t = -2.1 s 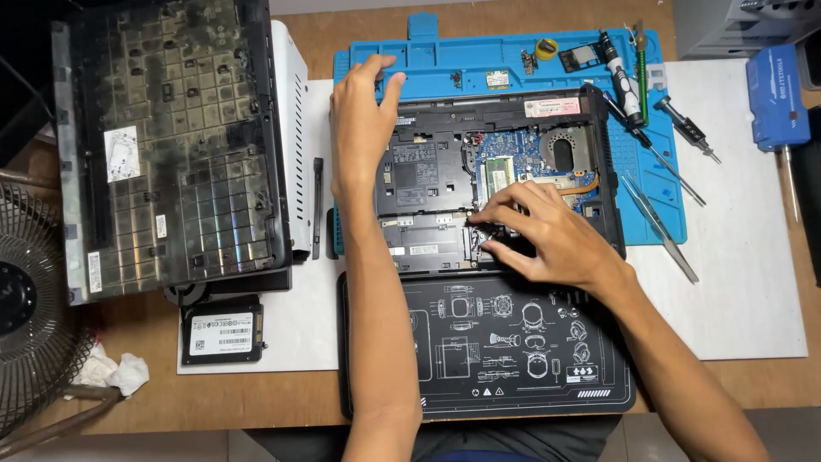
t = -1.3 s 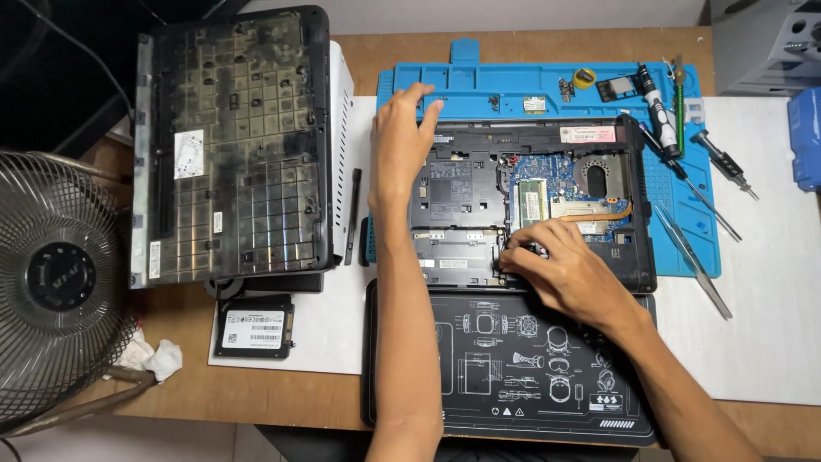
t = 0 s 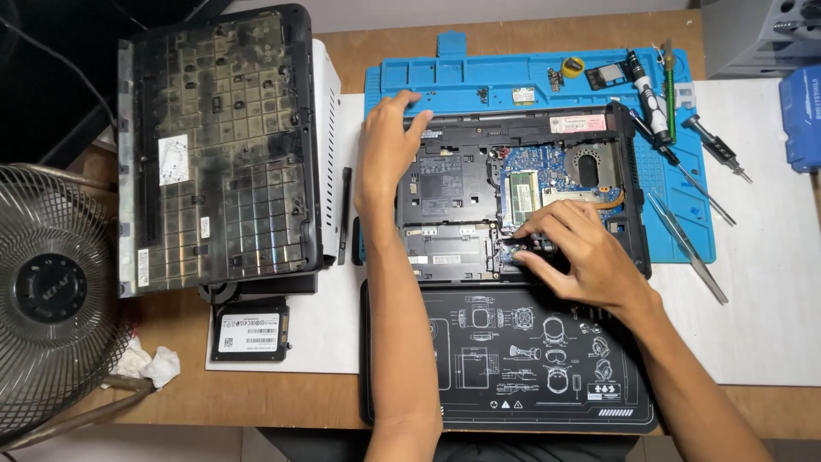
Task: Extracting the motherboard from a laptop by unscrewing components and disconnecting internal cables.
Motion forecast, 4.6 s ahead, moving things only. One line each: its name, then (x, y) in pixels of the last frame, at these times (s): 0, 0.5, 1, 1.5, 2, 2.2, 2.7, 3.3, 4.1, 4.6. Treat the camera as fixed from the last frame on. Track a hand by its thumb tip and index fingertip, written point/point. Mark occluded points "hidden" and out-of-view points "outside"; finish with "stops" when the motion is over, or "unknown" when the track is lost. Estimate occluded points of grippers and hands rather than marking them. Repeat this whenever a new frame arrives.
right hand: (516, 252)/(522, 240) (526, 246)/(530, 239) (521, 237)/(525, 231) (523, 235)/(526, 233) (520, 246)/(519, 242) (521, 239)/(522, 237) (525, 234)/(525, 234) (498, 261)/(500, 248) (506, 238)/(514, 240) (523, 234)/(511, 235)

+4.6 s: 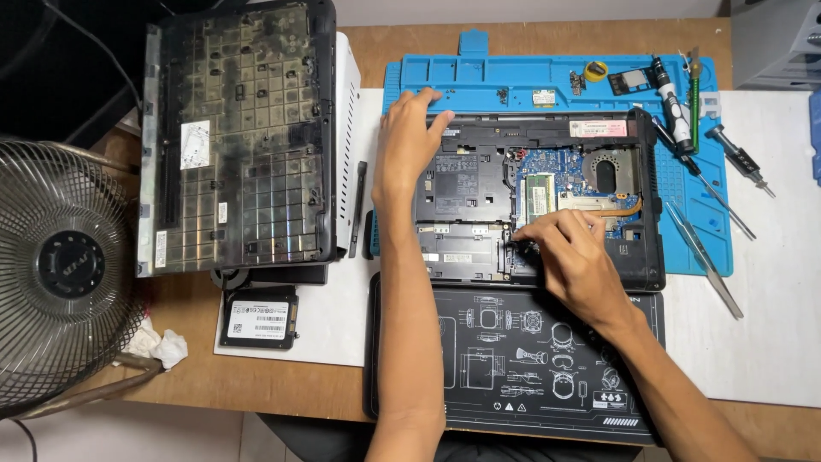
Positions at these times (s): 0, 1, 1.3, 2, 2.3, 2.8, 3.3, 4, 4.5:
right hand: (536, 236)/(524, 236) (525, 253)/(529, 236) (532, 246)/(541, 242) (521, 255)/(526, 233) (532, 246)/(528, 236) (524, 244)/(524, 240) (521, 236)/(520, 234) stops

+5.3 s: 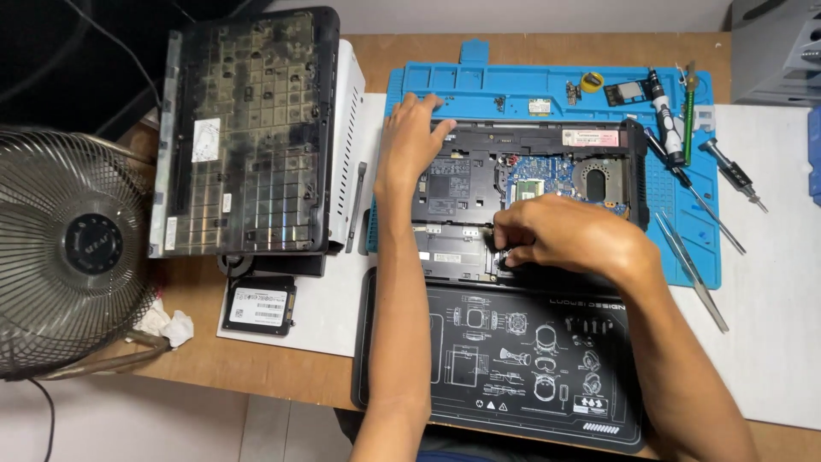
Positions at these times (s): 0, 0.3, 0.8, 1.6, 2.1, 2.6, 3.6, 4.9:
thin black antenna wires: (495, 241) hidden hidden (491, 223) (502, 233) (503, 220) (494, 216) (491, 205)
left hand: (452, 122)/(438, 102) (466, 122)/(452, 101) (523, 181)/(522, 187) (505, 233)/(501, 230) (504, 231)/(492, 231) (497, 221)/(485, 224) (491, 221)/(478, 222) (492, 207)/(486, 210)
right hand: (513, 262)/(511, 253) (511, 235)/(514, 241) (505, 234)/(531, 241) (504, 224)/(519, 224) (514, 245)/(527, 234) (546, 216)/(563, 220) (503, 242)/(518, 239) (494, 229)/(520, 232)

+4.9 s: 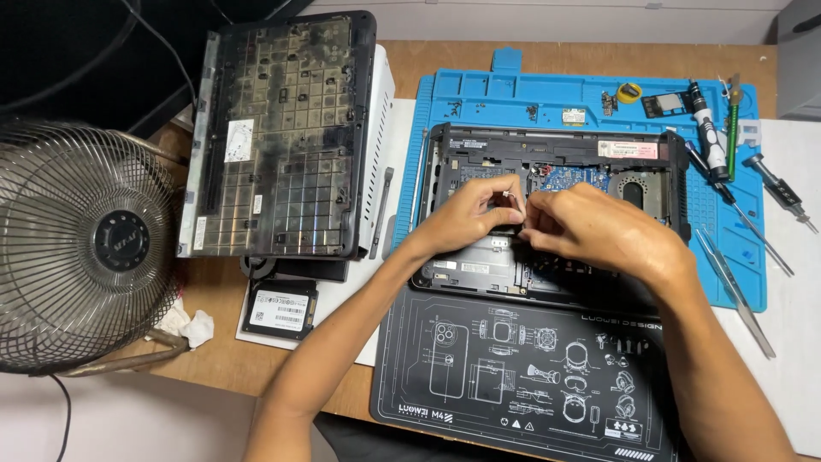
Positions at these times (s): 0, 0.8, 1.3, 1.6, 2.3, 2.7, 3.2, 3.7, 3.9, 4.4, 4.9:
thin black antenna wires: (523, 214) (528, 187) (528, 180) (534, 193) (533, 208) (534, 212) (534, 211) stops
left hand: (525, 216)/(519, 219) (526, 212)/(529, 208) (530, 197)/(533, 204) (524, 187)/(527, 192) (530, 200)/(527, 198) stops
right hand: (526, 239)/(552, 243) (544, 194)/(564, 203) (531, 191)/(545, 195) (548, 264)/(569, 236) (557, 264)/(558, 249) (556, 259)/(557, 257) (557, 258)/(556, 257) (539, 269)/(537, 254) (542, 261)/(539, 252) (537, 249)/(552, 246) (537, 245)/(546, 242)

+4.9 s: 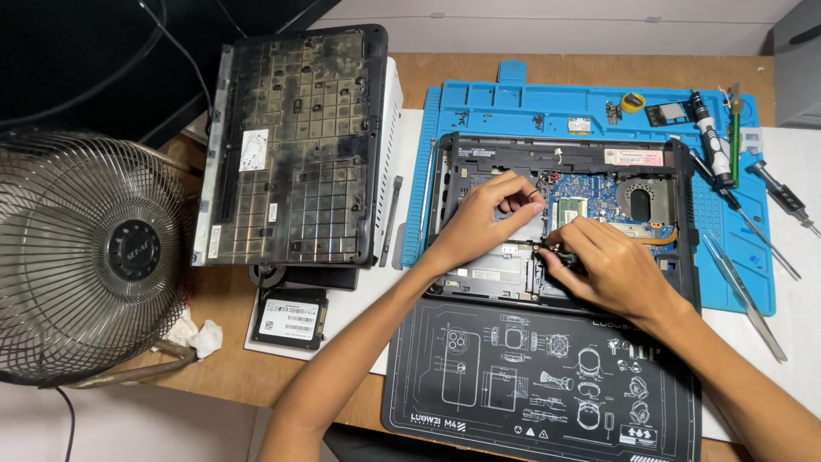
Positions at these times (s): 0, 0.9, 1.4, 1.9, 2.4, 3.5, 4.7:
thin black antenna wires: (544, 213) (551, 237) (544, 224) (550, 229) (551, 234) (553, 235) (545, 235)
left hand: (539, 207)/(536, 206) (543, 241)/(546, 233) (541, 217)/(540, 218) (546, 226)/(547, 224) (541, 233)/(543, 230) (541, 239)/(549, 233) (540, 242)/(535, 236)
right hand: (547, 252)/(556, 249) (558, 249)/(562, 249) (556, 263)/(576, 271) (561, 254)/(566, 257) (561, 256)/(557, 253) (568, 245)/(572, 256) (556, 246)/(554, 246)

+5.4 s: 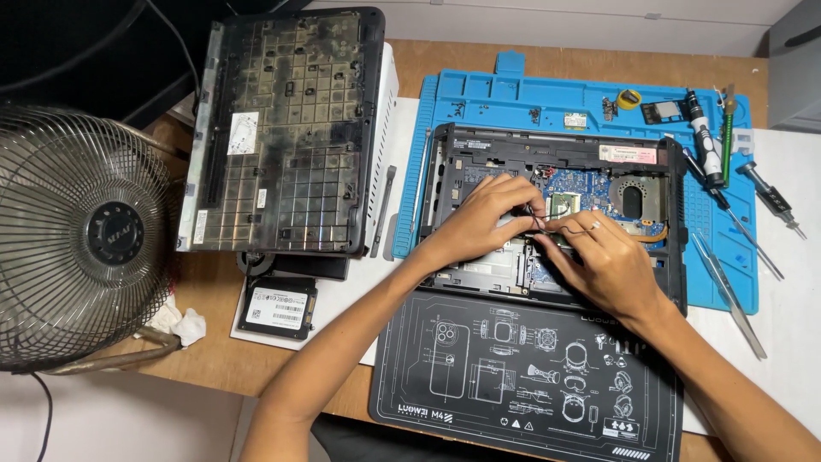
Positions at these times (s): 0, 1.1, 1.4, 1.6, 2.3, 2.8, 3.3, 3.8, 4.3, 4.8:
thin black antenna wires: (545, 226) (533, 208) (530, 203) (528, 203) (532, 193) (531, 199) (526, 198) (531, 196) stops
left hand: (538, 223)/(539, 219) (537, 212)/(532, 209) (533, 201)/(536, 198) (534, 205)/(536, 198) (522, 189)/(523, 188) (526, 192)/(529, 188) (518, 181)/(524, 186) (527, 180)/(526, 180) (535, 180)/(551, 164) (538, 170)/(537, 159)

